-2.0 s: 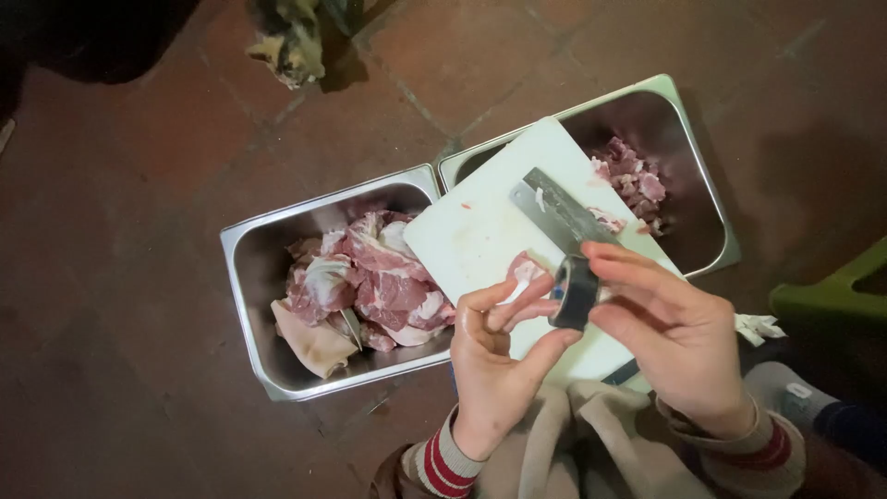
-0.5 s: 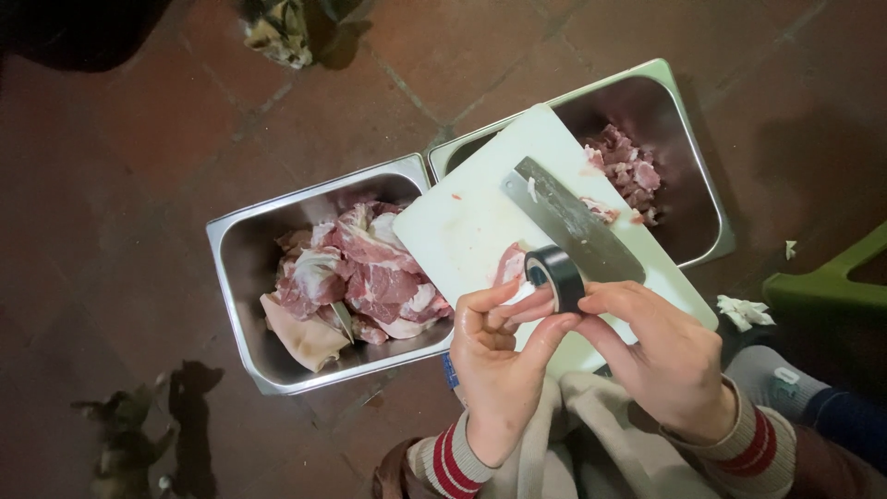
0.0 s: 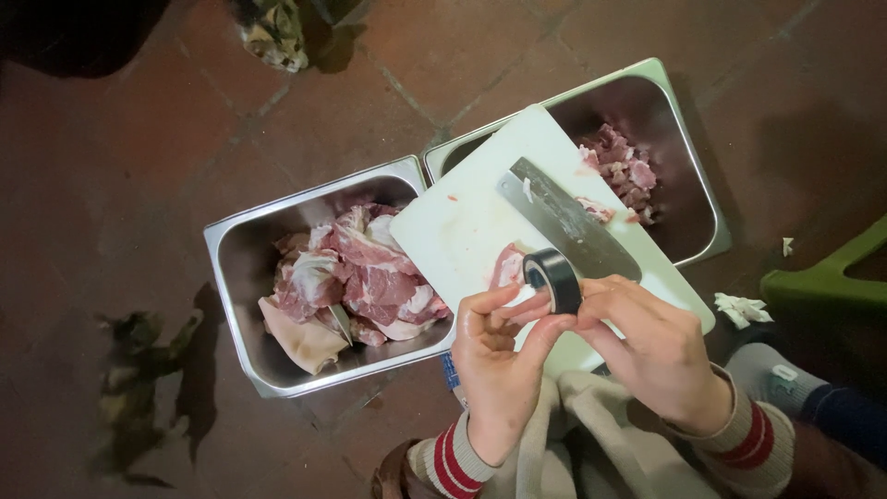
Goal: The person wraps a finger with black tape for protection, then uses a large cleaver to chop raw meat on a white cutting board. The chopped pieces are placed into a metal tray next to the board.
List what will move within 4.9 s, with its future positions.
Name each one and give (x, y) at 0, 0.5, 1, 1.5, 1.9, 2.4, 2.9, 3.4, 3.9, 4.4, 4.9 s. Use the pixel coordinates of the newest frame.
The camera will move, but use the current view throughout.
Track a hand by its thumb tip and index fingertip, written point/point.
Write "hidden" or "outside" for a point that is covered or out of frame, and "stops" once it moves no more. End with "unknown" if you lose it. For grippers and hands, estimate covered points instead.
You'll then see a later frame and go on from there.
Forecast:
roll of black tape: (553, 283) (547, 278) (554, 279) (557, 283) (548, 284) (525, 290) (532, 287) (548, 286) stops
left hand: (566, 322)/(516, 297) (561, 317)/(508, 290) (568, 323)/(517, 289) (573, 325)/(525, 298) (567, 325)/(516, 297) (547, 328)/(500, 302) (555, 322)/(507, 300) (570, 323)/(524, 292) stops
right hand: (571, 316)/(590, 328) (573, 315)/(575, 305) (584, 311)/(586, 301) (586, 313)/(591, 320) (588, 307)/(590, 297) (565, 313)/(564, 299) (565, 315)/(565, 302) (578, 318)/(573, 304) (574, 318)/(572, 319) (572, 319)/(564, 309) (578, 314)/(575, 328)

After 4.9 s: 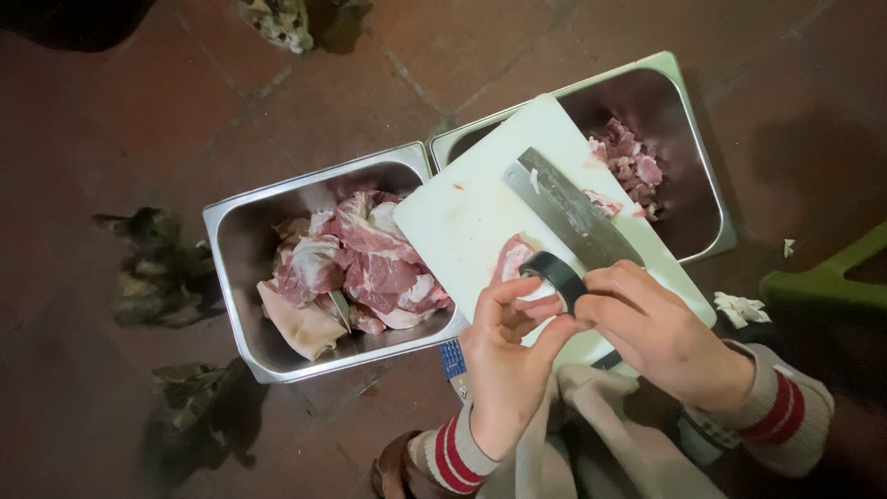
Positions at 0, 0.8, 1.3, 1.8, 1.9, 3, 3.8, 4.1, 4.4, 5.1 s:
right hand: (587, 307)/(584, 321) (590, 313)/(588, 321) (602, 307)/(589, 292) (594, 314)/(591, 299) (593, 313)/(590, 301) (599, 292)/(612, 312) (596, 317)/(592, 300) (591, 321)/(585, 303) (589, 319)/(583, 307) (588, 311)/(583, 310)

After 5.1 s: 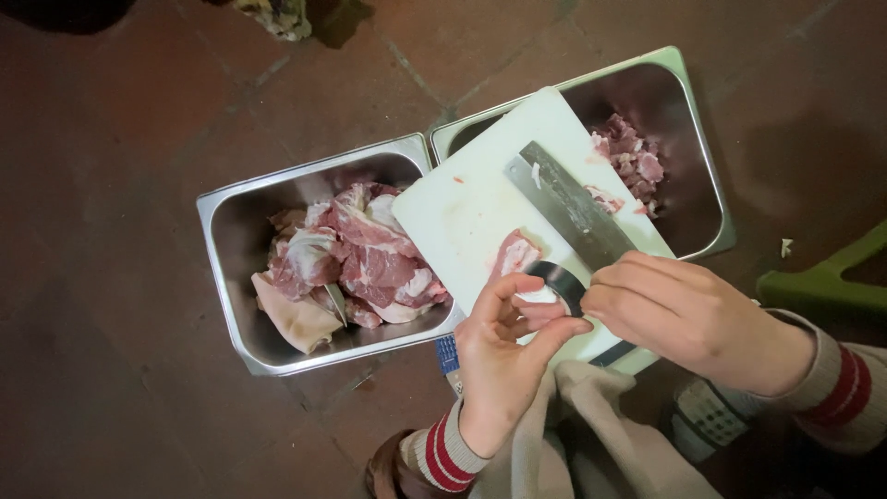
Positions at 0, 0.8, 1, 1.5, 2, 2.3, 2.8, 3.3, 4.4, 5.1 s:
left hand: (584, 325)/(541, 288) (589, 326)/(546, 284) (587, 321)/(542, 281) (594, 331)/(549, 277) (571, 314)/(533, 270) (575, 318)/(534, 273) (572, 321)/(539, 280) (567, 312)/(531, 271) (564, 313)/(533, 268) (572, 314)/(532, 251)
right hand: (595, 309)/(590, 309) (612, 320)/(598, 296) (597, 314)/(592, 296) (603, 279)/(603, 287) (610, 300)/(606, 274) (595, 292)/(598, 292) (597, 285)/(605, 303) (581, 294)/(590, 305) (583, 311)/(585, 313) (591, 296)/(592, 283)

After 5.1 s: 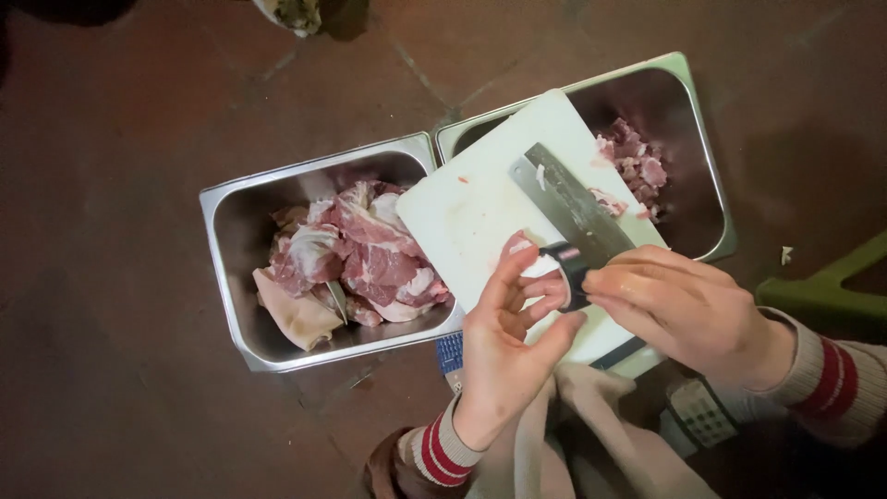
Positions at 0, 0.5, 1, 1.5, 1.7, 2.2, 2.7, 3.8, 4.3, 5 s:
roll of black tape: (565, 276) (551, 279) (565, 274) (596, 318) (596, 337) (619, 356) (622, 355) (612, 321) (612, 342) (575, 344)
left hand: (577, 315)/(538, 252) (576, 311)/(533, 275) (576, 328)/(538, 257) (619, 400)/(598, 289) (628, 404)/(607, 292) (629, 398)/(614, 310) (625, 395)/(580, 354) (592, 347)/(612, 362) (608, 365)/(595, 327) (555, 318)/(549, 305)
right hand: (596, 297)/(597, 284) (607, 298)/(651, 330) (632, 340)/(653, 364) (643, 345)/(689, 368) (635, 342)/(670, 364) (644, 342)/(710, 353) (632, 338)/(701, 342) (607, 326)/(607, 281) (592, 310)/(571, 291) (565, 328)/(544, 304)

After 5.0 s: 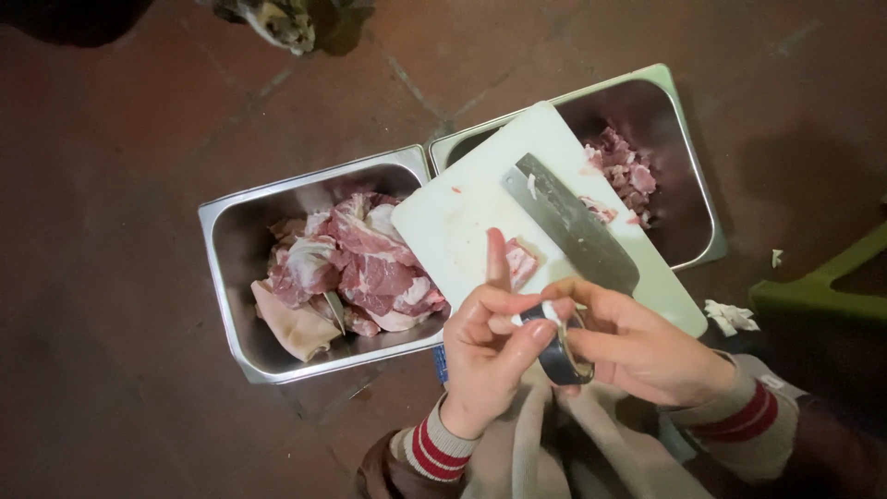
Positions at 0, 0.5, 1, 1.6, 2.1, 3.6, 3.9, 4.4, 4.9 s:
roll of black tape: (565, 349) (592, 303) (594, 282) (589, 313) (559, 312) (570, 353) (574, 359) (578, 366) (558, 359)
large steel cleaver: (575, 230) (575, 230) (575, 230) (575, 230) (575, 230) (585, 313) (552, 317) (537, 321) (667, 174)
left hand: (545, 324)/(538, 311) (582, 367)/(576, 354) (585, 340)/(565, 311) (537, 325)/(497, 246) (545, 302)/(450, 239) (546, 367)/(501, 229) (552, 372)/(505, 232) (558, 375)/(510, 236) (552, 383)/(480, 232)
right hand: (556, 334)/(535, 310) (581, 283)/(580, 262) (580, 263)/(572, 239) (600, 335)/(570, 302) (546, 350)/(567, 340) (685, 337)/(681, 318) (660, 333)/(661, 314) (651, 336)/(655, 317) (714, 281)/(715, 312)

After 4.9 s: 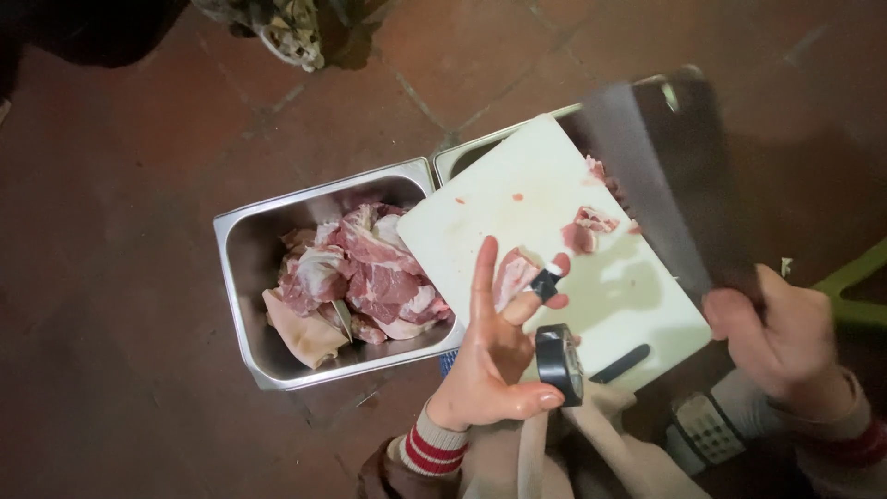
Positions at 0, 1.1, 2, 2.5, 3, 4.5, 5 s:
roll of black tape: (560, 365) (620, 349) (704, 333) (753, 323) stops
large steel cleaver: (674, 187) (581, 234) stops
left hand: (556, 388)/(488, 242) (609, 387)/(610, 285) (517, 293)/(576, 260) (468, 299)/(557, 270) (544, 374)/(561, 285) (577, 363)/(561, 284) (492, 288)/(494, 268)
right hand: (724, 293)/(725, 324) (591, 353)/(582, 294) (771, 291)/(796, 274) (600, 319)/(588, 308) (609, 300)/(611, 310) (580, 345)/(569, 321) (636, 311)/(631, 279)

